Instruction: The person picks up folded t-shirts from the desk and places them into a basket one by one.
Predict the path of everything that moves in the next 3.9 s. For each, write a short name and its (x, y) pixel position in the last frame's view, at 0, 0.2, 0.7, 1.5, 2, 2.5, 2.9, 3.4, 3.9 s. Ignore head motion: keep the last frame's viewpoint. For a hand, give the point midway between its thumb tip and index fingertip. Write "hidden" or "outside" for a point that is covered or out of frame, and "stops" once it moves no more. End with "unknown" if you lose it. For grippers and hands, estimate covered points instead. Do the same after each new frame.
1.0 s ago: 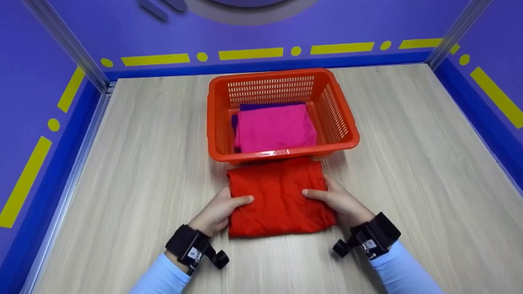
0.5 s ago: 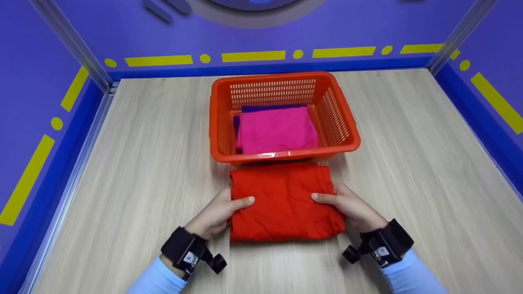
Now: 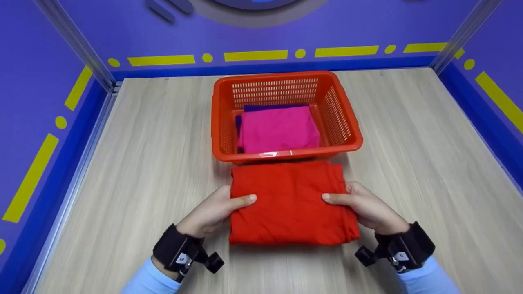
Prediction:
folded red t-shirt: (291, 203) (292, 200) (286, 174) (281, 128) (284, 119) (286, 124) (283, 126) (280, 129) (278, 130)
left hand: (262, 198) (261, 194) (252, 168) (241, 130) (245, 119) (247, 125) (244, 123) (246, 130) (249, 134)
right hand: (323, 199) (325, 196) (324, 171) (316, 123) (315, 115) (317, 118) (318, 116) (310, 123) (309, 127)

